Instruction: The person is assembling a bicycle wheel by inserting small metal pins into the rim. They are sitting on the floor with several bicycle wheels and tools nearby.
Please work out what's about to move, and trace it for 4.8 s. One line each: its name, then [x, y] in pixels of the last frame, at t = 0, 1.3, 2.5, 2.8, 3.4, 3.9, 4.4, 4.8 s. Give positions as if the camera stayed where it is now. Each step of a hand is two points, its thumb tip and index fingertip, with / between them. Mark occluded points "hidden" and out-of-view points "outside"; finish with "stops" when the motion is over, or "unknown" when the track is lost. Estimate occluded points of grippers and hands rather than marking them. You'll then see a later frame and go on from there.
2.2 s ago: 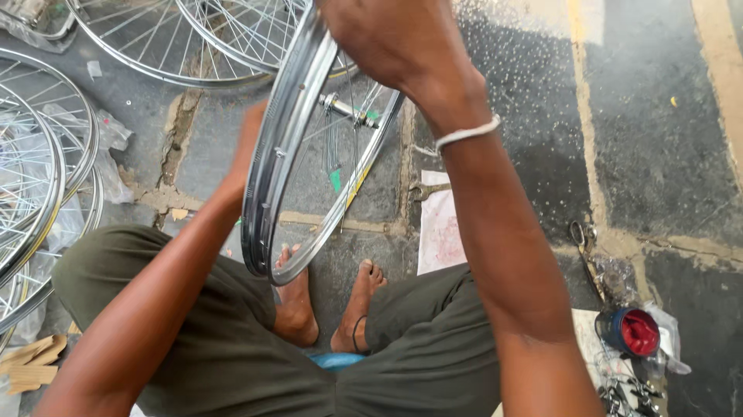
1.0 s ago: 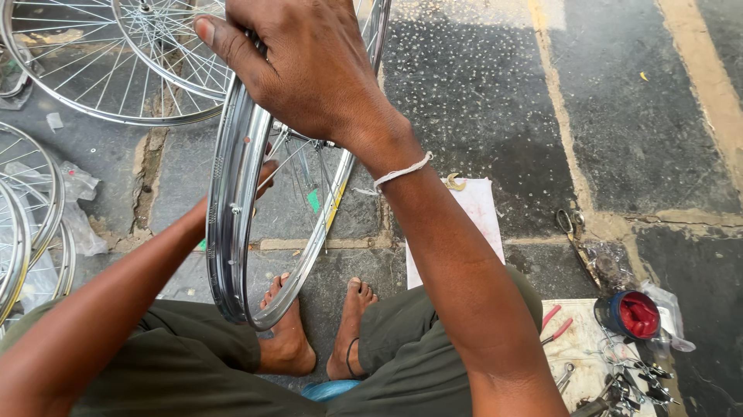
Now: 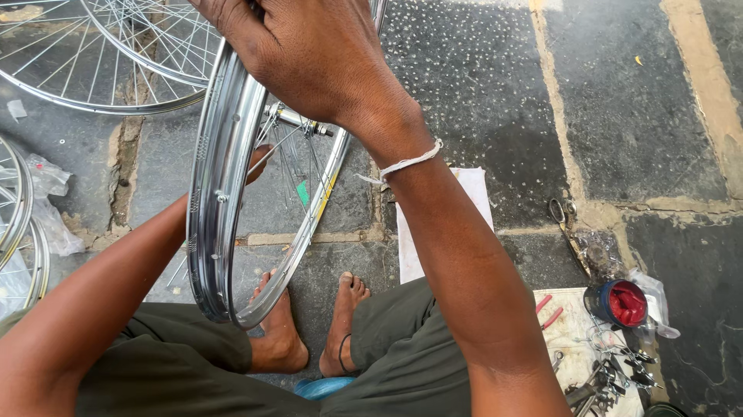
partly laced chrome bicycle wheel: [284, 122] [276, 132] [268, 127] [274, 125] [271, 127] [264, 137] [244, 147] [274, 121]
left hand: [260, 144]/[260, 164] [274, 215]/[271, 196] [290, 242]/[239, 195] [294, 244]/[249, 198] [289, 237]/[244, 189] [284, 231]/[263, 160] [269, 211]/[239, 168] [293, 218]/[274, 189]

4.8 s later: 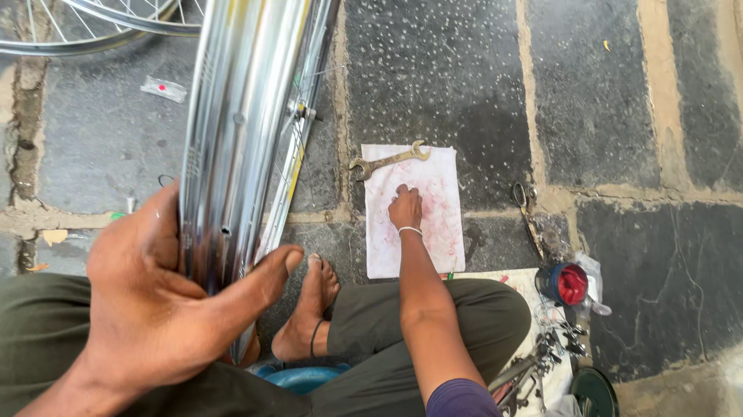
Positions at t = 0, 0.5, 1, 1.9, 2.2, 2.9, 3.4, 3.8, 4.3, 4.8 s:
partly laced chrome bicycle wheel: [255, 116] [245, 124] [233, 164] [160, 181] [202, 149] [255, 171] [287, 155] [286, 153] [280, 154] [279, 152]
small metal spoke nipple: hidden hidden [279, 224] [181, 257] [166, 268] [133, 292] [127, 289] [127, 282] [131, 284] hidden
left hand: [280, 256]/[254, 213] [285, 265]/[242, 183] [293, 278]/[265, 228] [275, 262]/[264, 199] [219, 197]/[245, 198] [94, 290]/[99, 201] [95, 294]/[107, 200] [97, 286]/[107, 194] [106, 285]/[108, 190] [70, 337]/[167, 257]
right hand: [396, 199]/[398, 190] [399, 188]/[402, 187] [309, 218]/[289, 166] [207, 256]/[135, 220] [284, 160]/[293, 133] [170, 261]/[107, 224] [162, 266]/[112, 252] [160, 273]/[125, 245] [171, 276]/[128, 247] [184, 212]/[142, 168]

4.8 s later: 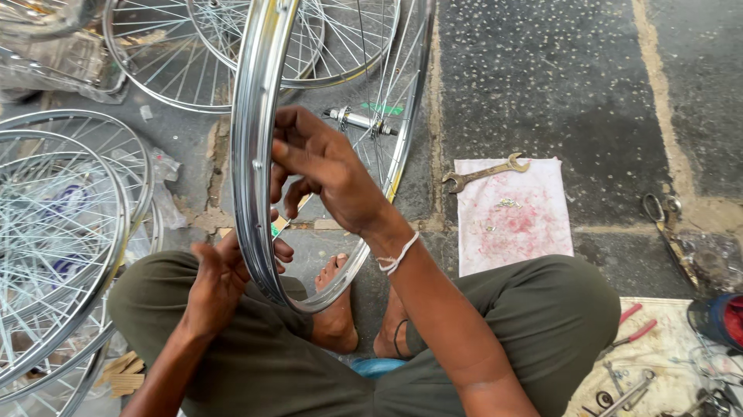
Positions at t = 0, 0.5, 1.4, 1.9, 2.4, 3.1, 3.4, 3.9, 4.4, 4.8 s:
partly laced chrome bicycle wheel: [334, 119] [317, 138] [324, 103] [304, 133] [279, 141] [334, 125] [357, 128] [361, 125] [362, 128] [367, 131]
small metal spoke nipple: hidden hidden hidden [329, 182] [323, 185] [278, 215] [272, 213] [277, 210] stops
left hand: [216, 243]/[274, 221] [346, 166]/[321, 115] [356, 182]/[344, 147] [377, 190]/[363, 178] [342, 184]/[333, 148] [265, 216]/[267, 174] [258, 214]/[265, 174] [266, 210]/[267, 172] [263, 210]/[263, 167] [266, 214]/[266, 175]
right hand: [277, 150]/[260, 132] [498, 169]/[498, 172] [483, 182]/[479, 190] [337, 187]/[321, 148] [335, 186]/[309, 153] [303, 216]/[283, 184] [289, 218]/[269, 183] [288, 216]/[270, 179] [288, 224]/[273, 188] [288, 210]/[268, 201]

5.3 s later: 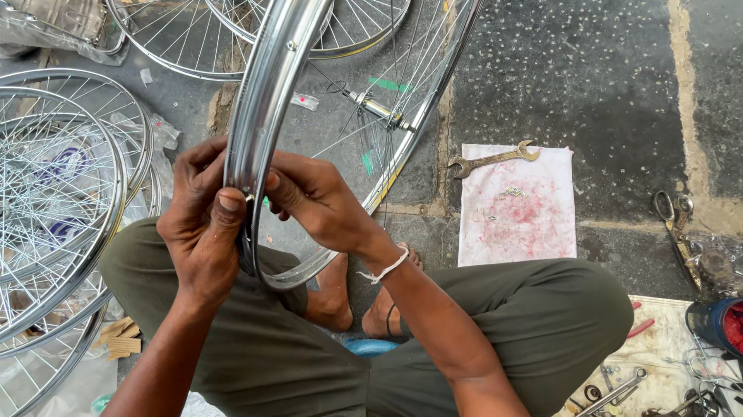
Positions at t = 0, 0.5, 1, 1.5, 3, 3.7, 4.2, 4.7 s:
partly laced chrome bicycle wheel: [354, 110] [356, 117] [357, 113] hidden [362, 100] [347, 101] [344, 87] [342, 77]
left hand: [238, 202]/[242, 160] [239, 203]/[240, 162] [240, 199]/[242, 163] [350, 87]/[346, 91] [355, 126]/[346, 137] [323, 64]/[333, 66] outside/[364, 26] [355, 192]/[333, 158]
right hand: [277, 190]/[255, 183] [268, 205]/[254, 174] [282, 207]/[270, 168] unknown

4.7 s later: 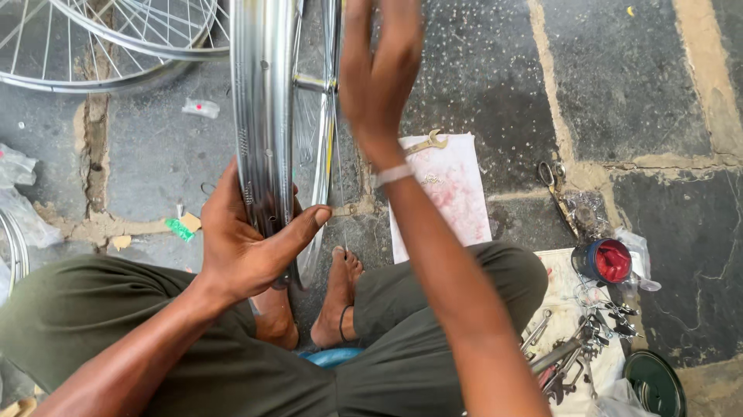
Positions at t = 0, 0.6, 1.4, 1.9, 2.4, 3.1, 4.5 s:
partly laced chrome bicycle wheel: [284, 93] [303, 104] [300, 92] [243, 87] [281, 48] [227, 105] [261, 99]
left hand: [312, 217]/[282, 182] [318, 237]/[281, 186] [315, 189]/[301, 109] [271, 167]/[242, 113] [301, 180]/[264, 125] [311, 191]/[289, 169] [239, 135]/[241, 101]
right hand: [341, 23]/[347, 44] [318, 130]/[328, 137] [330, 133]/[326, 109] [419, 200]/[424, 197] [416, 198]/[420, 196] [273, 176]/[252, 133] [291, 133]/[275, 123]

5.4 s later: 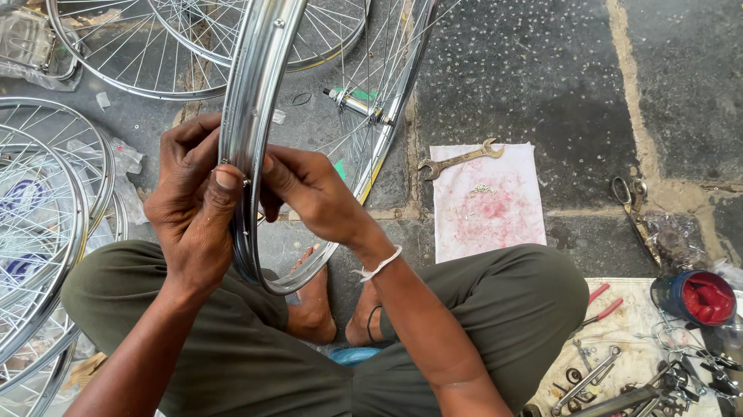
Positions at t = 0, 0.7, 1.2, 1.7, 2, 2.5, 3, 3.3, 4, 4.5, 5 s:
partly laced chrome bicycle wheel: [331, 107] [333, 107] [338, 101] [330, 105] [324, 100] [348, 93] [325, 105] [301, 114] [327, 115] [354, 113] [363, 108]
small metal spoke nipple: hidden hidden hidden hidden hidden hidden [352, 145] [330, 152] [294, 185] [274, 203] [266, 198]
left hand: [234, 175]/[235, 132] [233, 176]/[233, 137] [222, 183]/[276, 162] [352, 163]/[331, 124] [354, 164]/[339, 148] [378, 185]/[376, 148] [379, 179]/[372, 145] [372, 181]/[370, 139] [313, 157]/[310, 128] [261, 198]/[248, 160] [250, 194]/[237, 164]
right hand: [267, 176]/[246, 157] [264, 174]/[241, 169] [302, 125]/[272, 115] [471, 161]/[477, 163] [475, 217]/[480, 214] [467, 182]/[469, 184] [367, 143]/[356, 97] [345, 156]/[325, 116] [347, 150]/[336, 147] [290, 207]/[268, 165] [290, 197]/[270, 175]

